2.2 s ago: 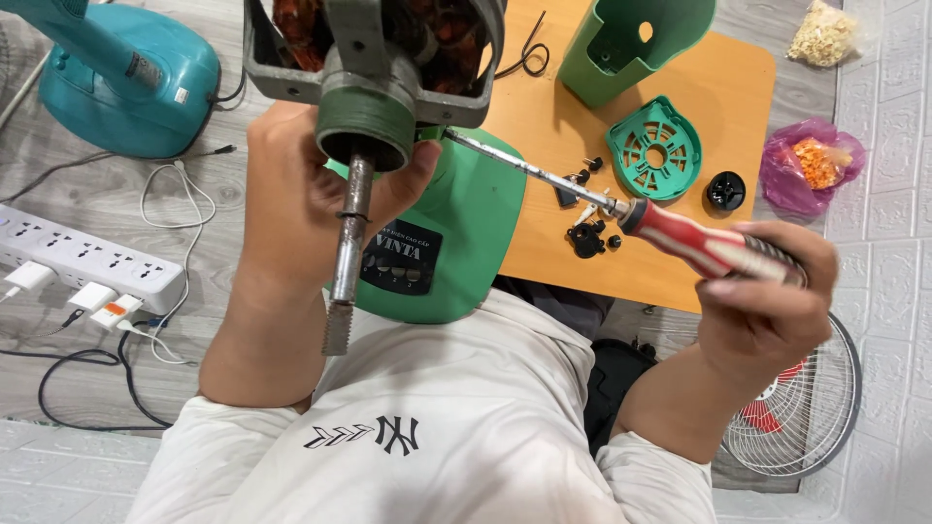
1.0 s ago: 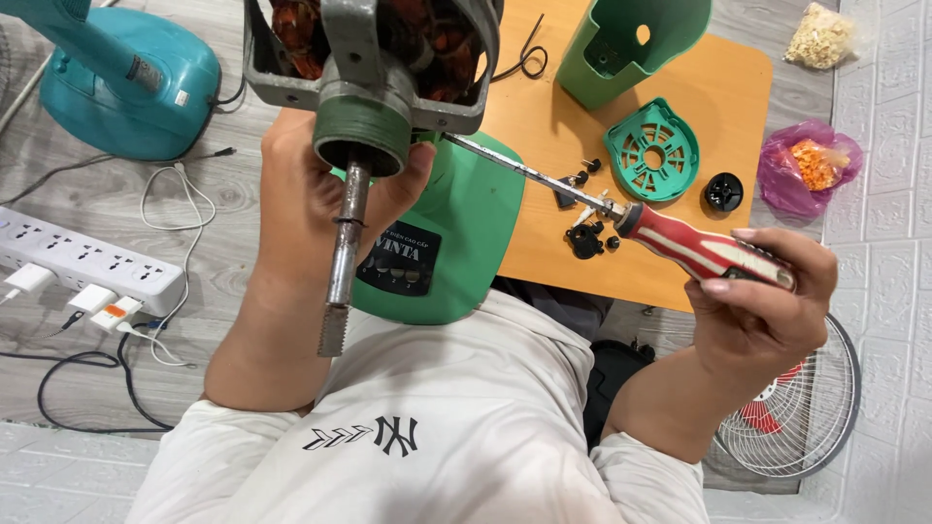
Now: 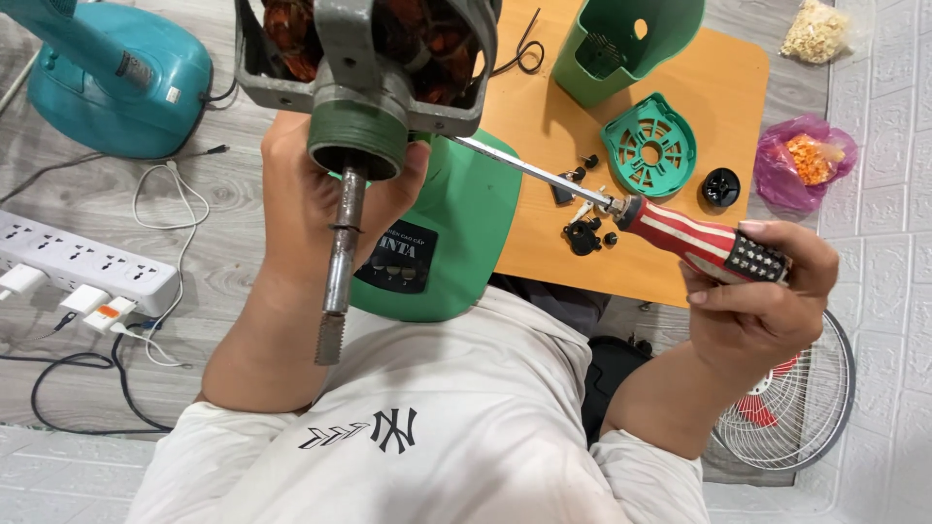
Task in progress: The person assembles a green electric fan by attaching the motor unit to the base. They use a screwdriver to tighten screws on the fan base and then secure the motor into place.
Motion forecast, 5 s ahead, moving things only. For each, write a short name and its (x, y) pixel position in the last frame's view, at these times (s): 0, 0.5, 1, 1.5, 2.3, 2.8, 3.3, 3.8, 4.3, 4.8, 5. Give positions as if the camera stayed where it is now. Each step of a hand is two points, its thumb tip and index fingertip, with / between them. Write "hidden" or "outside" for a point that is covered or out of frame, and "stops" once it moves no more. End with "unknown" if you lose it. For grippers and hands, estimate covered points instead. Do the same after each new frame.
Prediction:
screwdriver with American flag handle: (638, 217) (636, 217) (640, 222) (633, 213) (637, 234) (658, 192) (640, 224) (649, 208) (640, 211) (636, 208) (633, 200)
left hand: (418, 150)/(399, 137) (421, 153)/(399, 147) (421, 154)/(401, 144) (416, 155)/(394, 144) (420, 152)/(396, 150) (417, 150)/(381, 157) (413, 144)/(384, 142) (413, 140)/(384, 139) (415, 147)/(385, 148) (412, 152)/(385, 154) (411, 153)/(386, 156)
right hand: (676, 261)/(710, 294) (747, 295)/(803, 242) (688, 266)/(737, 295) (734, 285)/(795, 223) (692, 301)/(768, 299) (727, 251)/(757, 279) (788, 290)/(790, 181) (702, 264)/(802, 249) (714, 273)/(748, 285) (737, 277)/(788, 200) (746, 250)/(757, 178)

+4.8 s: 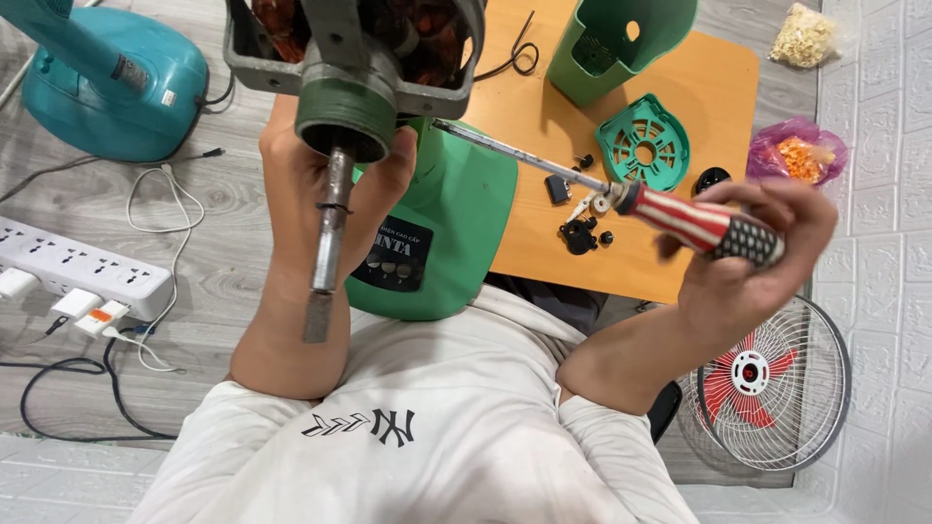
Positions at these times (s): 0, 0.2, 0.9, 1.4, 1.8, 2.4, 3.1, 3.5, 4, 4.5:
left hand: (412, 143)/(386, 144) (411, 144)/(386, 146) (412, 135)/(382, 141) (414, 141)/(390, 142) (410, 136)/(383, 129) (415, 130)/(384, 136) (412, 134)/(386, 122) (406, 130)/(377, 122) (408, 132)/(380, 125) (412, 136)/(386, 135)
right hand: (733, 264)/(781, 189) (741, 237)/(750, 169) (686, 250)/(736, 258) (719, 267)/(794, 220) (687, 246)/(736, 271) (716, 268)/(786, 211) (755, 249)/(744, 181) (717, 278)/(764, 222) (708, 256)/(735, 263) (736, 257)/(770, 195)

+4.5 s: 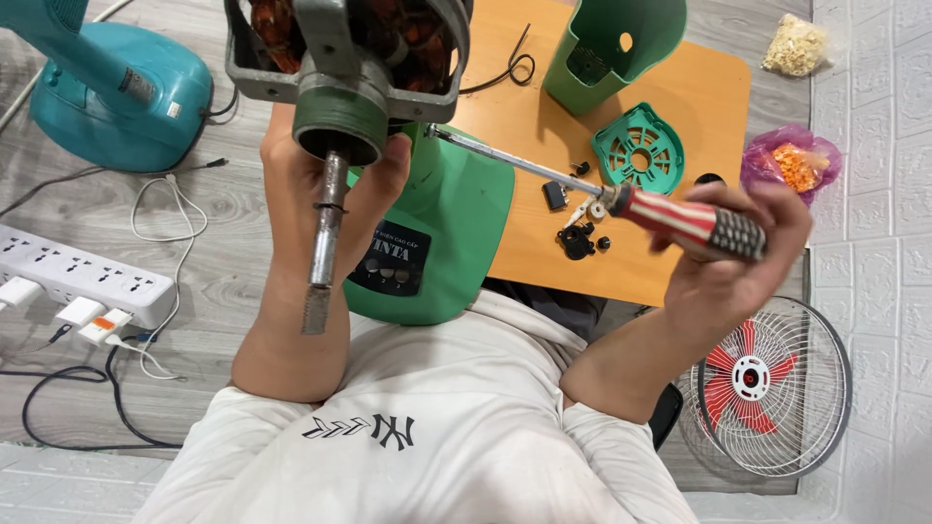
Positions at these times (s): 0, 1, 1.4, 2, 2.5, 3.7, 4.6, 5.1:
right hand: (721, 258)/(753, 199) (697, 274)/(792, 229) (700, 227)/(735, 179) (705, 247)/(717, 219) (719, 246)/(724, 223) (676, 267)/(752, 252) (699, 295)/(767, 279) (679, 272)/(762, 252)

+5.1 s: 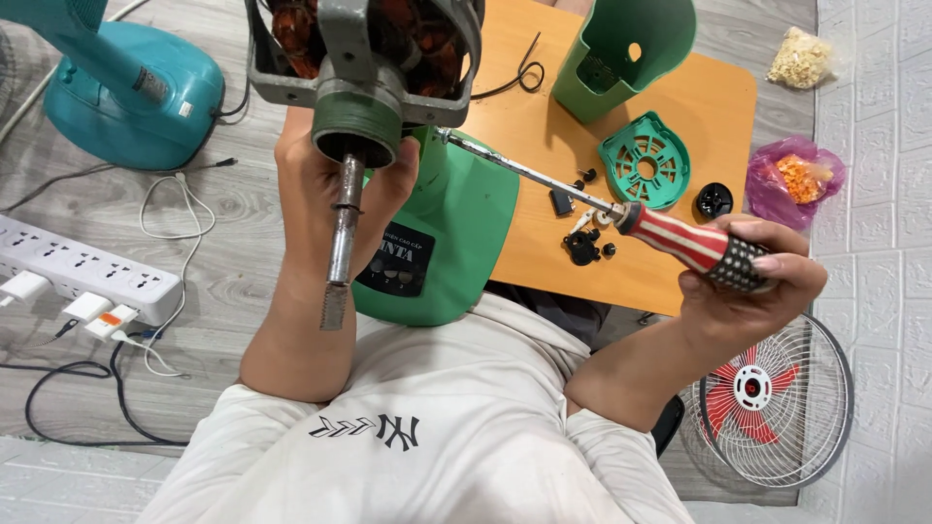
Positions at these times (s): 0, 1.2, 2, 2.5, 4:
right hand: (685, 279)/(768, 261) (742, 298)/(750, 212) (697, 273)/(718, 263) (710, 273)/(777, 254) (731, 260)/(739, 229)

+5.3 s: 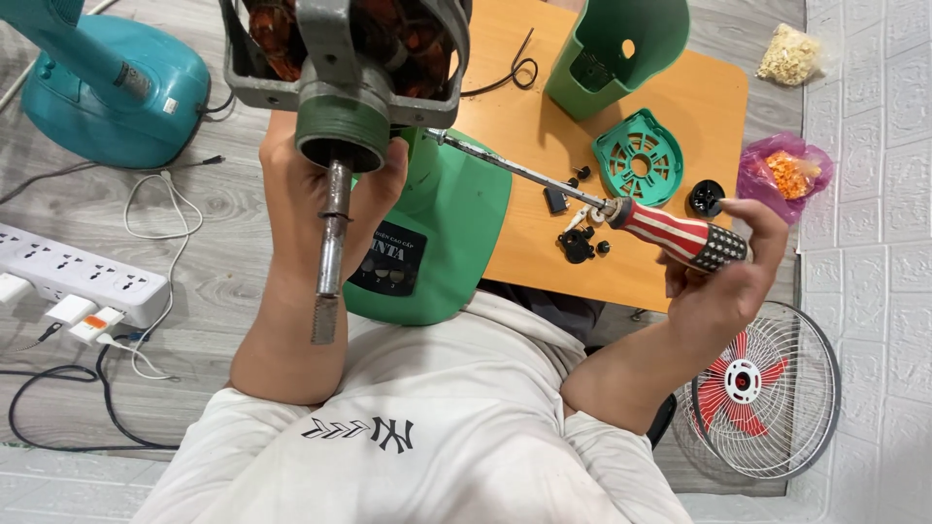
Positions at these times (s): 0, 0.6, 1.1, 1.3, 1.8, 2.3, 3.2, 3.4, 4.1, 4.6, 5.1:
right hand: (762, 287)/(743, 207) (708, 285)/(804, 259) (693, 297)/(775, 278) (724, 283)/(737, 219) (726, 261)/(758, 210) (732, 310)/(736, 220) (709, 271)/(745, 224) (734, 252)/(713, 210) (699, 271)/(767, 232) (699, 277)/(765, 224) (675, 269)/(699, 280)

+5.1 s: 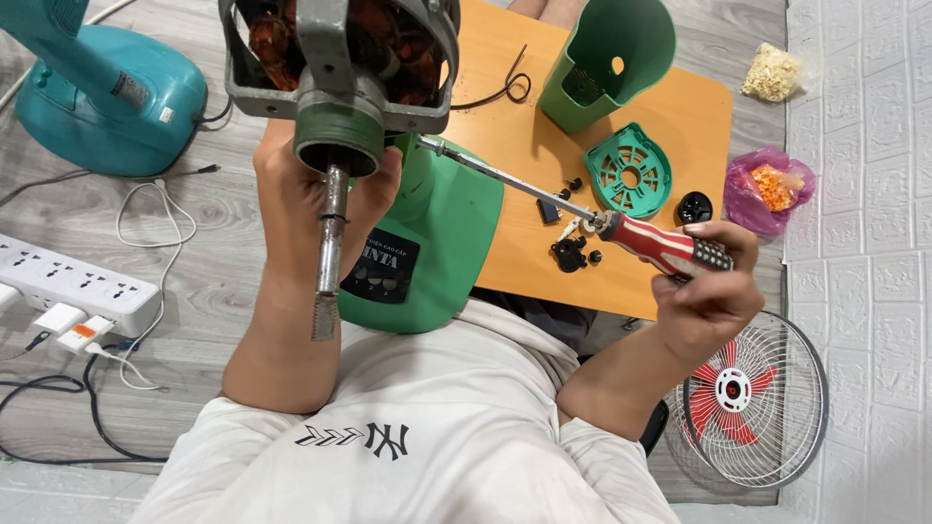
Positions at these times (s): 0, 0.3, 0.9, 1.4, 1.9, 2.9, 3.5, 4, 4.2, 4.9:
left hand: (397, 152)/(379, 143) (394, 154)/(378, 147) (394, 154)/(375, 156) (397, 153)/(365, 166) (395, 155)/(376, 152) (396, 151)/(379, 141) (395, 150)/(378, 142) (398, 151)/(378, 148) (396, 156)/(379, 152) (399, 151)/(381, 140)
right hand: (663, 276)/(686, 286) (683, 292)/(735, 270) (671, 279)/(741, 262) (678, 275)/(697, 257) (693, 266)/(720, 229) (706, 280)/(744, 263) (659, 284)/(740, 266) (699, 282)/(748, 239) (700, 270)/(723, 235) (695, 260)/(735, 229)

